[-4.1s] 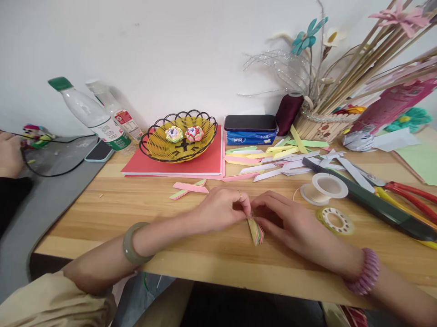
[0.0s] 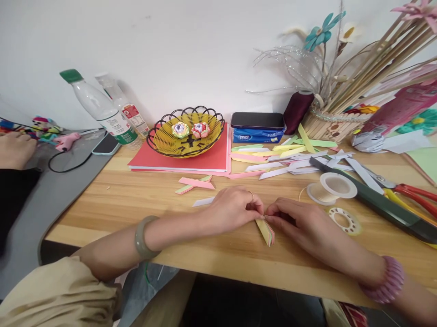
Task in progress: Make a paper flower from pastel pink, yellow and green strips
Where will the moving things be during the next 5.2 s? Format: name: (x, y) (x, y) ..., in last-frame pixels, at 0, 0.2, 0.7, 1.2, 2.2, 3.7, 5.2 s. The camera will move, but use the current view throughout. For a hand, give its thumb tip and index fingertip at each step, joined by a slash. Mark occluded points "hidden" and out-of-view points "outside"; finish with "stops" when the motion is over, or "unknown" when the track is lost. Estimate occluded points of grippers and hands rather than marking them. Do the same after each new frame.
right hand: (268, 215)/(268, 222) (268, 216)/(267, 222) (272, 219)/(270, 239) (271, 215)/(260, 215) (273, 209)/(272, 220) (268, 213)/(269, 226) (269, 216)/(262, 216)

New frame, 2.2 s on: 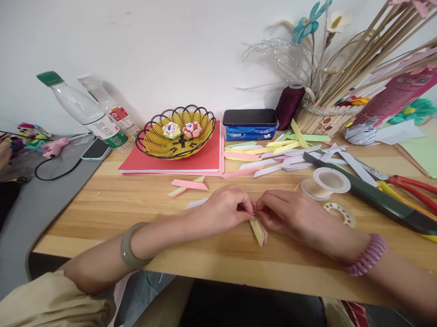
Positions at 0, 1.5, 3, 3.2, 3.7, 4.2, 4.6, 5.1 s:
left hand: (251, 214)/(252, 218) (251, 210)/(255, 211) (250, 211)/(255, 216) (249, 212)/(254, 216) (254, 212)/(261, 217) (253, 211)/(253, 215) (252, 209)/(251, 213) (252, 211)/(249, 210)
right hand: (267, 208)/(266, 219) (262, 212)/(263, 226) (263, 215)/(256, 215) (264, 214)/(259, 218) (263, 213)/(261, 221) stops

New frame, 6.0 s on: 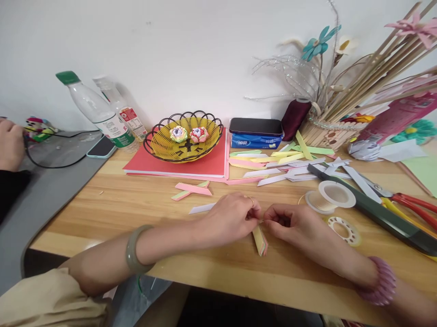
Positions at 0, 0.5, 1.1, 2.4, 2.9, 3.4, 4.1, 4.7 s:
bundle of folded pastel paper strips: (258, 236) (260, 237) (259, 235) (257, 236) (256, 234) (256, 235) (252, 236) (244, 233)
thin beige thread: (262, 221) (263, 221) (263, 220) hidden hidden hidden (261, 219) (284, 235)
right hand: (268, 223)/(269, 233) (264, 221)/(268, 234) (270, 223)/(271, 230) (283, 225)/(272, 220) (269, 226)/(261, 226) (271, 225)/(270, 232) (271, 224)/(265, 224) (264, 216)/(256, 222)

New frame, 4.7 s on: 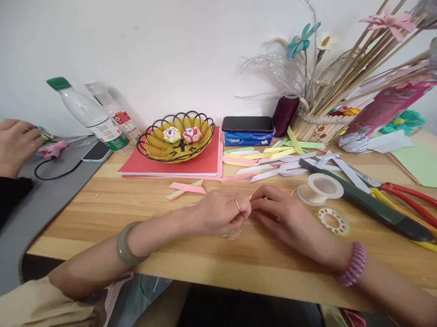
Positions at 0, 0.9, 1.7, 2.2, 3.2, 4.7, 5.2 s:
bundle of folded pastel paper strips: (237, 227) (243, 227) (247, 218) (249, 213) (253, 212) (265, 207) (268, 201)
thin beige thread: (274, 227) (321, 258) hidden hidden hidden hidden (316, 262)
left hand: (239, 214)/(240, 218) (244, 214)/(240, 222) (249, 219)/(240, 205) (237, 211)/(248, 209) (253, 226)/(264, 206) (256, 207)/(251, 196) (261, 185)/(258, 186)
right hand: (255, 210)/(248, 217) (259, 214)/(255, 219) (264, 218)/(260, 225) (268, 219)/(252, 206) (287, 224)/(262, 202) (277, 217)/(258, 198) (279, 213)/(260, 206)

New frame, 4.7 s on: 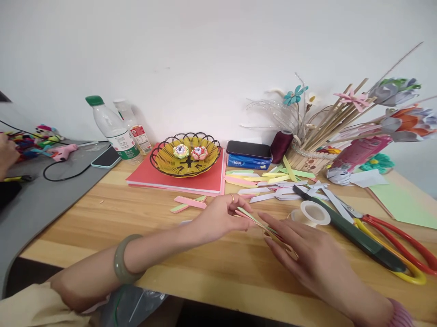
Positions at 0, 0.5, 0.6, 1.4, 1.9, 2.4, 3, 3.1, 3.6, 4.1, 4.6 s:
bundle of folded pastel paper strips: (263, 227) (267, 222) (268, 221) (267, 224) (267, 222) (268, 224) (265, 216) (262, 225) (246, 228) (248, 230) (250, 230)
thin beige thread: hidden (305, 279) (310, 279) (301, 262) (296, 252) (296, 255) (297, 261) (298, 260) hidden hidden hidden
left hand: (256, 226)/(251, 215) (261, 207)/(258, 207) (268, 216)/(261, 209) (277, 217)/(265, 213) (277, 224)/(277, 212) (284, 236)/(277, 226) (264, 231)/(272, 221) (252, 232)/(261, 223) (240, 238)/(242, 216) (248, 255)/(253, 213) (247, 230)/(250, 228)
right hand: (273, 237)/(257, 218) (276, 233)/(259, 226) (277, 231)/(260, 228) (270, 255)/(264, 210) (269, 249)/(276, 205) (268, 253)/(266, 209) (294, 233)/(296, 197) (290, 231)/(283, 205) (262, 236)/(258, 217) (244, 259)/(248, 211) (265, 231)/(252, 226)

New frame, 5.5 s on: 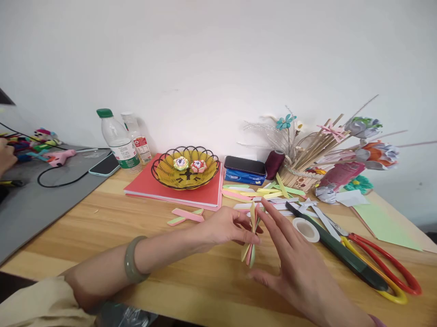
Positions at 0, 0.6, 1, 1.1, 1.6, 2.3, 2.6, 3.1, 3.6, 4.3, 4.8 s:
bundle of folded pastel paper strips: (252, 235) (255, 233) (254, 234) (254, 235) (257, 241) (262, 238) (260, 238) (260, 237) (262, 245) (263, 248) (264, 208)
thin beige thread: hidden (283, 254) hidden hidden hidden (287, 276) hidden hidden hidden hidden (304, 289)
left hand: (264, 245)/(260, 238) (266, 245)/(257, 234) (265, 248)/(258, 236) (264, 247)/(258, 236) (267, 277)/(274, 211) (252, 247)/(266, 217) (261, 242)/(262, 226) (259, 237)/(261, 232) (251, 237)/(255, 245) (256, 240)/(253, 251) (266, 225)/(261, 205)
right hand: (251, 262)/(258, 210) (272, 248)/(264, 225) (264, 238)/(259, 230) (264, 238)/(259, 233) (269, 243)/(262, 242) (272, 242)/(265, 239) (270, 243)/(262, 239) (267, 240)/(261, 234) (277, 248)/(263, 251) (277, 248)/(265, 254) (265, 224)/(265, 208)

